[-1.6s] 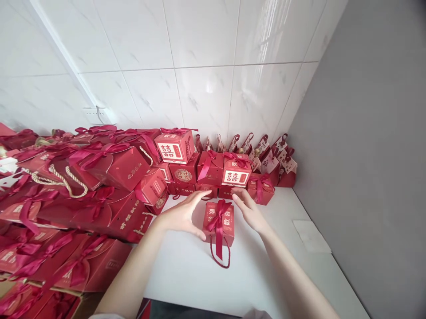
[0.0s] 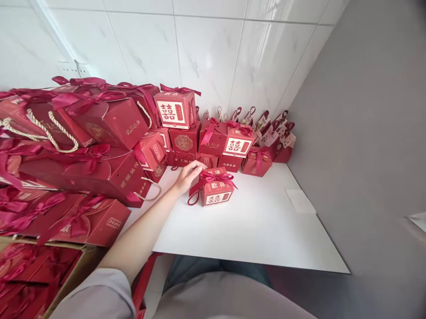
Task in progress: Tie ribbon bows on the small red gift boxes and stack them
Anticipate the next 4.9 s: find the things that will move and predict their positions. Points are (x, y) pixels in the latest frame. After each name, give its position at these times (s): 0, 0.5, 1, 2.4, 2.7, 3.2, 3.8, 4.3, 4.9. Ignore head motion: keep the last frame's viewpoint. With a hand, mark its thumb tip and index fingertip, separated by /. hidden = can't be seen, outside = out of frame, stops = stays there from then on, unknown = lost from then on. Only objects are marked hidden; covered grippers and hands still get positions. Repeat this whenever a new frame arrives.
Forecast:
small red gift box with ribbon bow: (216, 187) (216, 187) (215, 186) (212, 193) (213, 190) (210, 180) (208, 178) stops
left hand: (201, 167)/(205, 170) (204, 169)/(206, 171) (206, 177)/(204, 171) (215, 183)/(213, 183) (209, 175)/(207, 179) (197, 165)/(200, 171) (197, 163)/(201, 165) (200, 163)/(201, 165) (205, 167)/(196, 171)

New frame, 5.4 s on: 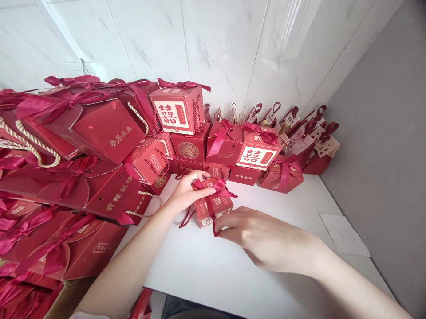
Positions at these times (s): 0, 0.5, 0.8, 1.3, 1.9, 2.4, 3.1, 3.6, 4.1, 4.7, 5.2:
small red gift box with ribbon bow: (212, 201) (216, 207) (215, 207) (216, 208) (215, 208) (212, 205) (212, 197) (222, 191) (218, 191) stops
left hand: (215, 190)/(209, 182) (214, 194)/(204, 195) (215, 199)/(201, 194) (212, 197)/(201, 198) (214, 204)/(196, 196) (212, 205)/(200, 192) (195, 210)/(209, 174) (209, 215)/(212, 172) (210, 206)/(210, 171) (208, 207)/(211, 177) (209, 204)/(211, 180)
right hand: (246, 237)/(223, 250) (235, 196)/(241, 206) (236, 206)/(249, 212) (238, 181)/(238, 197) (223, 190)/(231, 199) (226, 191)/(233, 198) (234, 201)/(227, 172) unknown

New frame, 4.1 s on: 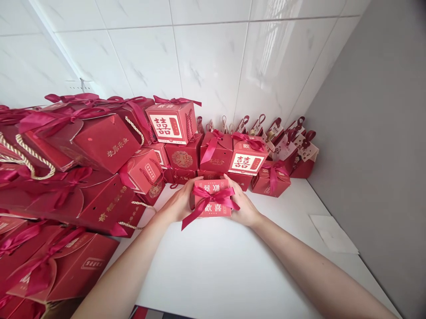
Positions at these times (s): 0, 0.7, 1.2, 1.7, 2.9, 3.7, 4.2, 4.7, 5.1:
left hand: (205, 213)/(204, 178) (203, 214)/(205, 184) (204, 211)/(206, 187) (200, 209)/(204, 188) (195, 197)/(205, 184) unknown
right hand: (217, 212)/(226, 174) (217, 214)/(221, 179) (217, 212)/(219, 182) (224, 206)/(221, 180) (225, 198)/(220, 181) (223, 223)/(221, 176) (225, 215)/(224, 176) (222, 216)/(234, 180) (217, 214)/(227, 192)

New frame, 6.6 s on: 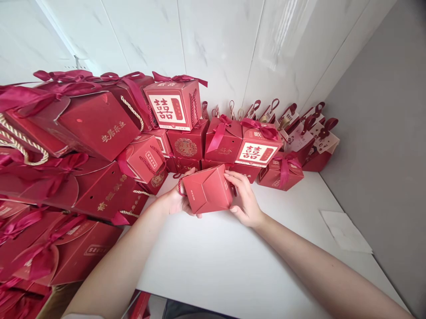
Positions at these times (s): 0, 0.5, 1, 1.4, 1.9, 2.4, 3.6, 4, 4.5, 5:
small red gift box with ribbon bow: (208, 190) (209, 190) (202, 188) (207, 192) (209, 195) (222, 197) (212, 215) (205, 197) (205, 196) (210, 201)
left hand: (196, 169)/(210, 193) (194, 171)/(205, 176) (186, 204)/(196, 180) (188, 207)/(197, 174) (192, 188)/(188, 190) (189, 174)/(180, 182) (194, 173)/(207, 172) (191, 173)/(193, 176) (190, 182)/(191, 178) (190, 209)/(183, 204)
right hand: (231, 211)/(226, 176) (226, 218)/(236, 177) (232, 186)/(230, 174) (231, 186)/(227, 177) (237, 179)/(237, 173) (268, 191)/(278, 194) (235, 240)/(264, 237) (251, 198)/(269, 211) (223, 206)/(230, 216) (233, 195)/(237, 202)

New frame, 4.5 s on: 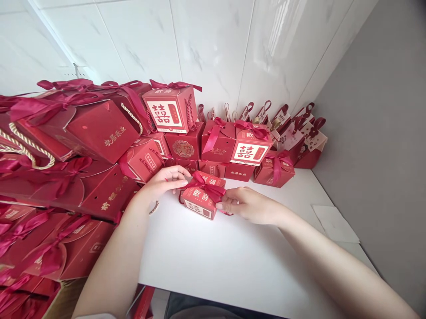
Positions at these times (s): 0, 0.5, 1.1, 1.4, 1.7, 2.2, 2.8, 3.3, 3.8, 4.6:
small red gift box with ribbon bow: (202, 195) (207, 199) (206, 200) (207, 199) (209, 200) (208, 201) (211, 202) stops
left hand: (188, 182)/(189, 179) (189, 207)/(181, 203) (210, 189)/(210, 176) (210, 189)/(209, 177) (210, 188)/(211, 189) (213, 191)/(208, 191) (215, 194)/(211, 194) (214, 192)/(210, 193) (193, 178)/(198, 177) (202, 185)/(191, 193)
right hand: (218, 203)/(226, 212) (228, 192)/(233, 199) (218, 219)/(227, 233) (217, 220)/(226, 237) (223, 231)/(235, 242) (224, 186)/(231, 196) (217, 188)/(225, 190) (221, 186)/(223, 187) (230, 174)/(227, 175) (223, 181)/(233, 187)

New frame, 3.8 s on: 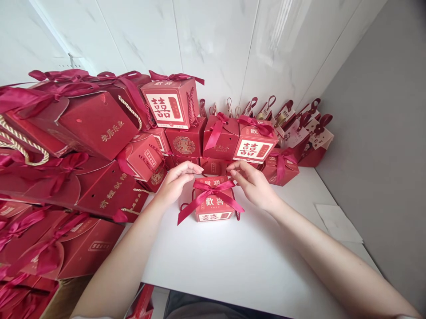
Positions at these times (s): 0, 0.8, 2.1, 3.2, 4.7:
small red gift box with ribbon bow: (214, 199) (214, 201) (214, 190) (214, 187) (214, 186)
left hand: (194, 175)/(199, 175) (203, 182)/(192, 191) (203, 209)/(210, 180) (205, 205)/(212, 173) (204, 205)/(211, 174)
right hand: (232, 171)/(229, 173) (226, 179)/(236, 185) (230, 182)/(227, 185) (232, 185)/(226, 188) (231, 185)/(226, 188)

